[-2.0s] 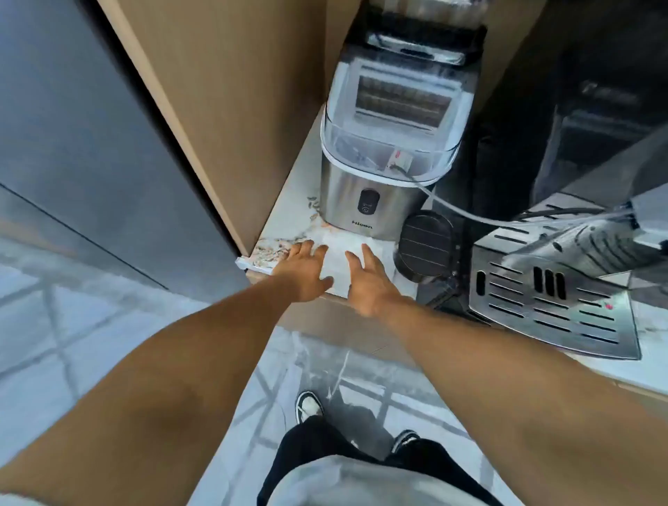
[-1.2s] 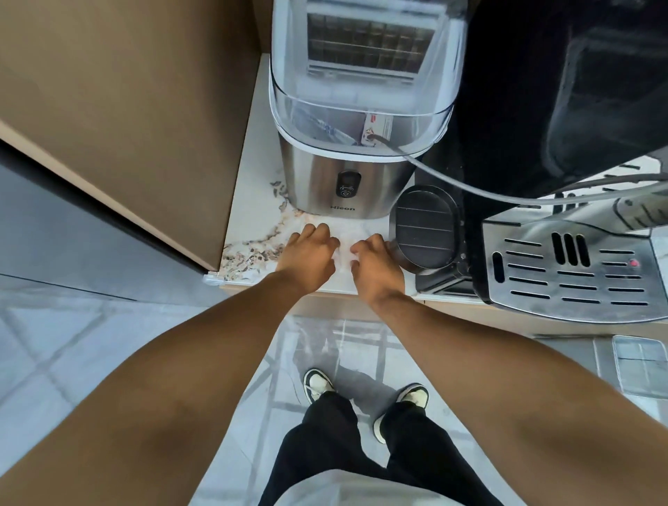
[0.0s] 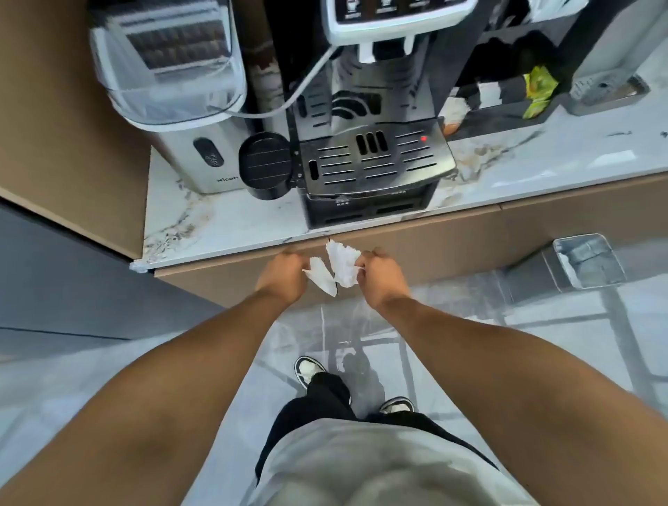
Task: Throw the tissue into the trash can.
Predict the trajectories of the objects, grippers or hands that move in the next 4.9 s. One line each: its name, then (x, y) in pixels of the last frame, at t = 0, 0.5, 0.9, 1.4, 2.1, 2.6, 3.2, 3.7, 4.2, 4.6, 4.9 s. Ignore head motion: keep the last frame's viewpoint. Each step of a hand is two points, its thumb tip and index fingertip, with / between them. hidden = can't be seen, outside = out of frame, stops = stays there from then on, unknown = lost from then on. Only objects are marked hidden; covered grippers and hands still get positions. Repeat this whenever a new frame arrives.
crumpled white tissue: (335, 268) (507, 292) (604, 297) outside outside (627, 250) (568, 277) (558, 274) stops
left hand: (294, 274)/(311, 273) (481, 284)/(486, 287) (587, 274)/(590, 280) (656, 237)/(660, 242) outside (634, 236)/(637, 236) (579, 263)/(575, 262) (590, 257)/(573, 254) (633, 236)/(617, 233) outside outside
right hand: (371, 272)/(361, 265) (548, 315)/(535, 304) (658, 326)/(642, 315) outside outside outside (605, 266)/(600, 266) (598, 262)/(595, 257) (644, 239)/(636, 235) outside outside

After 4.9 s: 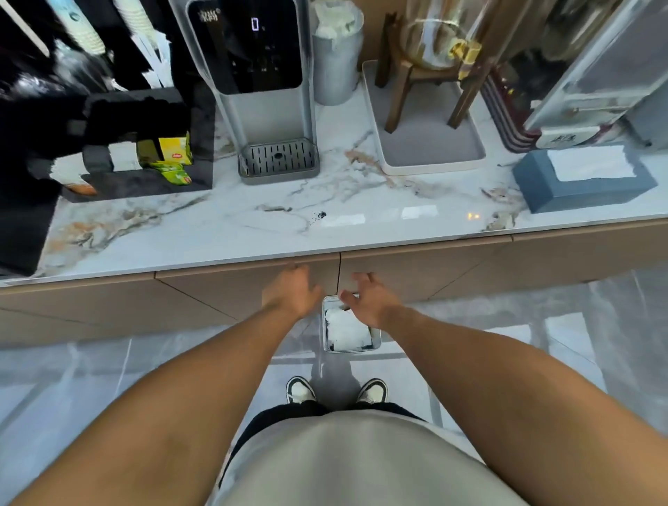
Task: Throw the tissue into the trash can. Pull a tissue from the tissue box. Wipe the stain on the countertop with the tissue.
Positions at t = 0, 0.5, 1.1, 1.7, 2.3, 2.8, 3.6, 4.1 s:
flat white tissue sheet: (590, 163) (590, 163) (590, 163) (578, 169) (573, 165) (505, 158) (316, 185) (318, 195)
left hand: (318, 282)/(308, 273) (368, 250)/(356, 238) (525, 178)/(513, 165) (566, 158)/(558, 159) (554, 156)/(552, 161) (475, 149)/(473, 152) (270, 188)/(279, 187) (283, 196)/(284, 200)
right hand: (341, 290)/(357, 276) (380, 251)/(396, 238) (547, 167)/(558, 164) (621, 167)/(617, 154) (622, 155)/(611, 157) (544, 152)/(532, 156) (351, 177)/(342, 180) (346, 191)/(344, 192)

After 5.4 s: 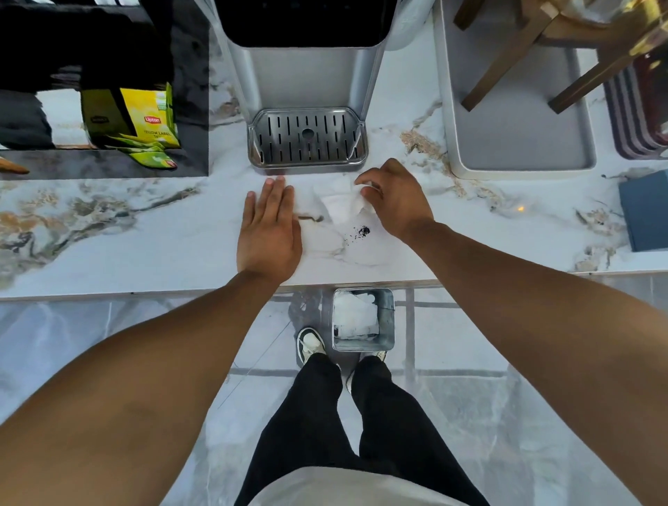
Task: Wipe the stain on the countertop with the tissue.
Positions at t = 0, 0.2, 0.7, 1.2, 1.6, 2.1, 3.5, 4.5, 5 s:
flat white tissue sheet: (343, 203) (350, 199) (367, 270) (370, 249) (324, 193) (360, 297) (360, 302) (358, 199) (321, 273)
right hand: (370, 190)/(362, 183) (378, 193)/(369, 190) (398, 264)/(388, 259) (401, 238)/(393, 233) (353, 185)/(347, 185) (384, 278)/(374, 275) (382, 278)/(368, 277) (388, 198)/(374, 189) (349, 261)/(338, 260)

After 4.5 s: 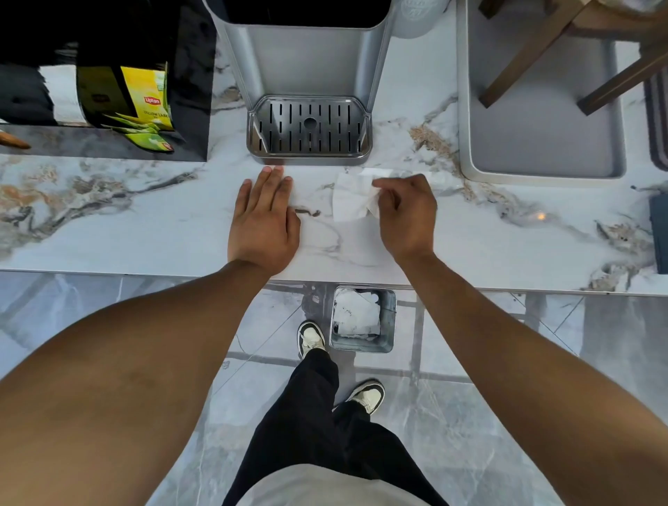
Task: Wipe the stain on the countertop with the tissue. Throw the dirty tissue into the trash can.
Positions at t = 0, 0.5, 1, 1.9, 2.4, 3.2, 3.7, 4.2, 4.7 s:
flat white tissue sheet: (357, 195) (312, 269) (368, 242) (366, 236) (365, 236) (368, 277) (388, 360) (377, 344) (366, 321)
left hand: (288, 208)/(282, 178) (288, 211)/(282, 178) (289, 210)/(283, 180) (288, 205)/(288, 187) (318, 237)/(317, 225) (315, 264)/(315, 262) (341, 363)/(342, 362) (345, 336)/(347, 338) (338, 322)/(339, 325)
right hand: (389, 196)/(375, 185) (343, 259)/(331, 257) (401, 243)/(388, 233) (426, 229)/(418, 220) (417, 242)/(412, 233) (428, 272)/(419, 268) (440, 348)/(431, 349) (408, 336)/(404, 336) (390, 317)/(386, 316)

